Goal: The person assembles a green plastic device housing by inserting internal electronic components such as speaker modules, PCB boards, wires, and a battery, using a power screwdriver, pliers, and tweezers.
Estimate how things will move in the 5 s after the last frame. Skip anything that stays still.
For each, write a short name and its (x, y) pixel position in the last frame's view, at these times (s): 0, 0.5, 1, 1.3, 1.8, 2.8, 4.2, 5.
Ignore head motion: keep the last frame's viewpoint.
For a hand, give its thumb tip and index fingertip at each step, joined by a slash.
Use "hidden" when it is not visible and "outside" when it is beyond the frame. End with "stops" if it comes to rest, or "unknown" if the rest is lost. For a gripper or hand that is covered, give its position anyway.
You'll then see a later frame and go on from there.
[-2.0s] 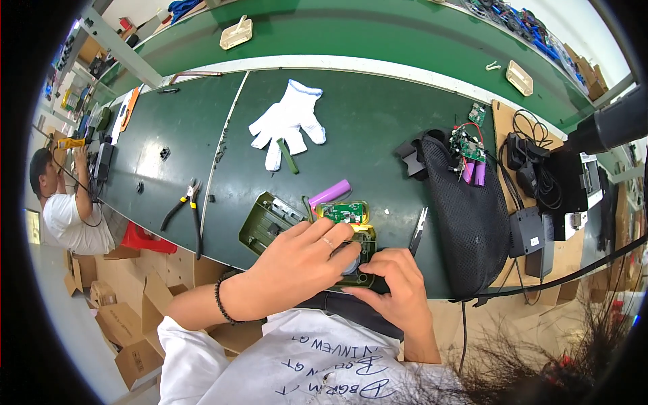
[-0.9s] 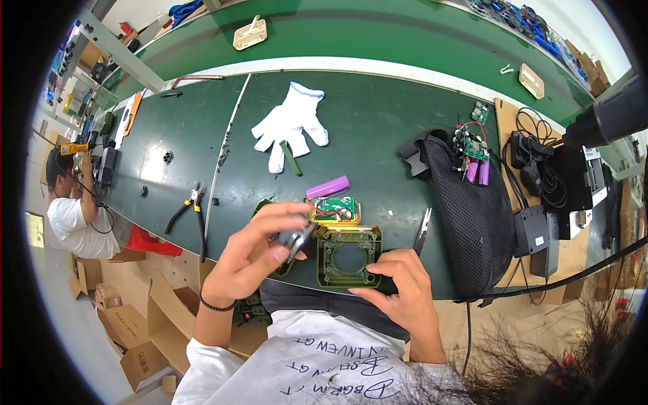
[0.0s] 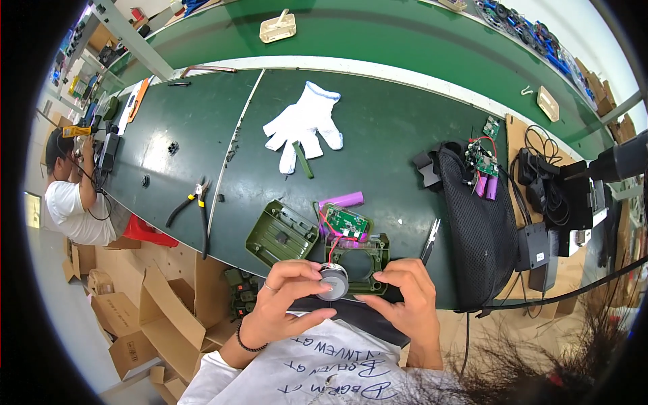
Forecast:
round speaker driver: (332, 282) (329, 285) (333, 279) (340, 234) (403, 223) hidden (384, 177) (384, 177)
green circuit board with LEDs: (345, 222) (345, 222) (347, 233) (347, 259) (365, 218) (355, 173) (359, 202) (361, 209)
purple cylindrical battery: (342, 200) (342, 200) (342, 200) hidden hidden (367, 191) hidden (342, 225)
yellow and black cutting pliers: (195, 204) (195, 204) (195, 204) (195, 204) (195, 204) (195, 204) (194, 203) (422, 277)
left hand: (330, 308)/(328, 282) (336, 298)/(322, 259) (340, 283)/(328, 249) (335, 227)/(327, 192) (364, 216)/(377, 200) (353, 189)/(351, 158) (370, 199)/(363, 177) (363, 212)/(360, 193)
right hand: (359, 298)/(377, 276) (370, 293)/(384, 268) (373, 226)/(374, 214) (346, 258)/(344, 210) (395, 231)/(407, 194) (413, 210)/(404, 208) (197, 238)/(195, 204) (424, 302)/(412, 302)

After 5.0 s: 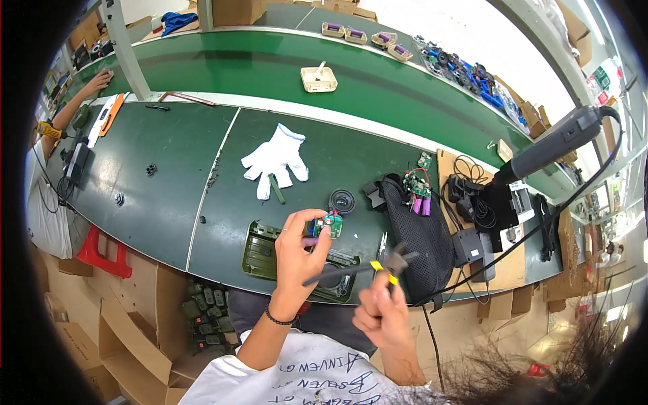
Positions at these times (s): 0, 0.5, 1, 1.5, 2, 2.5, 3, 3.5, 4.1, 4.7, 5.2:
purple cylindrical battery: (309, 242) hidden hidden hidden (326, 215) (323, 215) (323, 215) (331, 216) (336, 210) hidden hidden
yellow and black cutting pliers: (382, 270) (406, 272) (413, 264) (358, 254) (356, 255) (354, 255) (354, 256) (360, 254) (380, 254) (382, 244) (382, 244)
left hand: (326, 230)/(323, 215) (322, 230)/(319, 215) (322, 230)/(320, 215) (324, 232)/(317, 211) (322, 240)/(319, 223) (322, 241)/(320, 223) (320, 241)/(319, 224) (325, 241)/(322, 222) (322, 230)/(312, 203) (318, 225)/(317, 201) (321, 226)/(318, 203)
right hand: (387, 290)/(376, 294) (383, 284)/(406, 282) (394, 274)/(411, 253) (361, 278)/(373, 245) (358, 279)/(364, 249) (357, 279)/(362, 248) (355, 280)/(359, 252) (366, 273)/(352, 254) (386, 277)/(374, 253) (342, 240)/(344, 224) (339, 239)/(337, 225)

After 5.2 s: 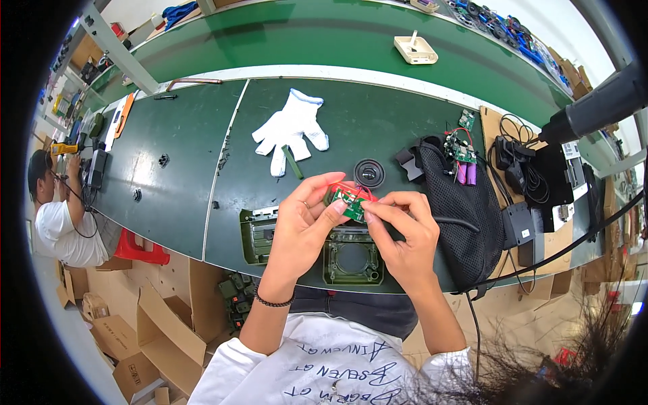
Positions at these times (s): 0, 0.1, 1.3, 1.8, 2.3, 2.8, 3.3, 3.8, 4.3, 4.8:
round speaker driver: (369, 173) (369, 173) (369, 173) (369, 173) (397, 168) (415, 189) (433, 182) (431, 191) (425, 193) (442, 191)
green circuit board with LEDs: (349, 201) (349, 201) (342, 200) (348, 150) (299, 139) (360, 35) (379, 32) (339, 243) (358, 269) (402, 96)
purple cylindrical battery: hidden hidden (360, 194) (335, 192) (349, 158) (389, 67) (401, 56) (414, 47) (429, 36) (429, 36)
green housing half with round hole: (352, 258) (352, 258) (352, 258) (352, 258) (352, 258) (352, 258) (352, 258) (352, 258) (358, 271) (413, 90)
left hand: (346, 203)/(343, 175) (346, 204)/(344, 176) (336, 205)/(334, 171) (349, 157)/(356, 135) (302, 138)/(309, 117) (362, 23)/(362, 17) (381, 12)/(383, 12) (339, 233)/(350, 214) (356, 300)/(377, 238) (388, 114)/(405, 74)
right hand: (369, 217)/(365, 201) (367, 216)/(363, 200) (376, 220)/(380, 197) (389, 206)/(398, 172) (387, 174)/(393, 152) (406, 189)/(412, 173) (429, 183)/(436, 167) (430, 189)/(435, 172) (427, 189)/(432, 174) (442, 187)/(447, 173)

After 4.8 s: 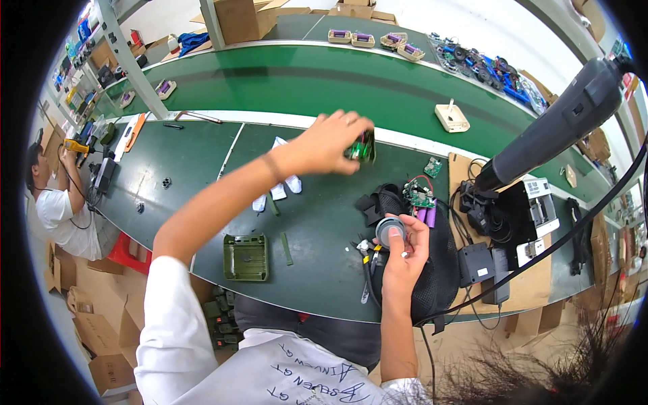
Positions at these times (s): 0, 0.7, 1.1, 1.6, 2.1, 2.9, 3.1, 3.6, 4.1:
round speaker driver: (390, 232) (387, 231) (389, 230) (385, 232) (386, 228) (337, 240) (314, 245) (209, 2) outside
green circuit board with LEDs: (357, 150) (376, 114) stops
green housing half with round hole: (361, 146) (374, 115) stops
green housing back shell: (246, 257) (246, 257) (246, 257) (245, 267) (282, 210) (377, 84) stops
left hand: (353, 163)/(370, 127) (283, 255)/(292, 244) (352, 127)/(359, 113) (260, 291)/(269, 252) (352, 113)/(360, 86) (329, 240)/(337, 223) (309, 236)/(322, 228) outside outside
right hand: (394, 228)/(400, 217) (389, 228)/(397, 215) (390, 227)/(398, 215) (384, 230)/(392, 217) (386, 222)/(396, 211) (354, 230)/(355, 218) (349, 233)/(353, 224) (335, 243)/(338, 226) (329, 240)/(334, 220)

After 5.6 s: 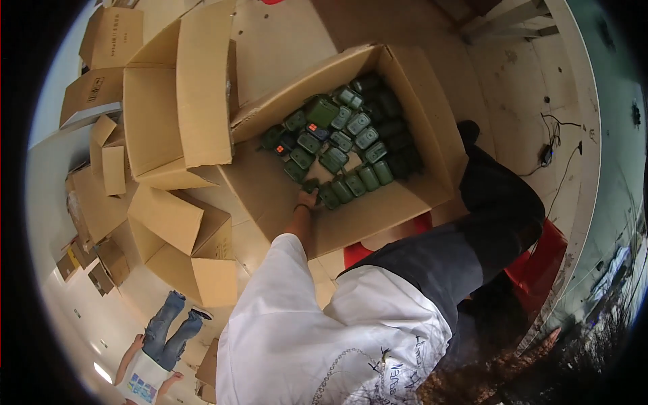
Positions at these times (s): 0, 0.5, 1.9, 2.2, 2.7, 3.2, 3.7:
assembled green speaker device: (312, 186) (327, 190) (538, 348) (545, 340) (546, 342) (549, 344) (548, 347)
left hand: (322, 191)/(305, 193) (325, 210)/(313, 184) (538, 356)/(562, 327) (558, 340)/(568, 323) (523, 342)/(559, 339) (522, 349)/(568, 332) (521, 352)/(567, 334)

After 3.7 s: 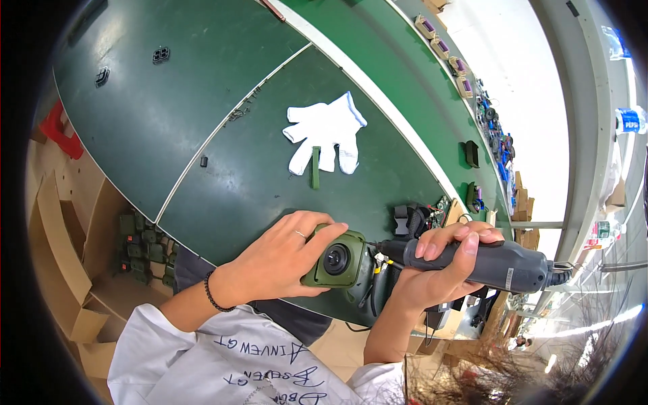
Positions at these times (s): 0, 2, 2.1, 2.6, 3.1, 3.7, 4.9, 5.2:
gray power screwdriver: (471, 260) (459, 261) (458, 261) (465, 267) (473, 309) (443, 321) (472, 333) (479, 327)
left hand: (323, 285)/(345, 226) (324, 287)/(346, 228) (323, 288)/(345, 229) (323, 287)/(346, 229) (321, 286)/(346, 228) (320, 286)/(348, 228) (350, 298)/(356, 279) (275, 206)/(279, 179)
right hand: (468, 233)/(482, 234) (455, 231)/(471, 233) (446, 229)/(464, 233) (468, 235)/(479, 239) (502, 300)/(500, 288) (433, 311)/(448, 305) (512, 341)/(514, 319) (513, 326)/(515, 307)

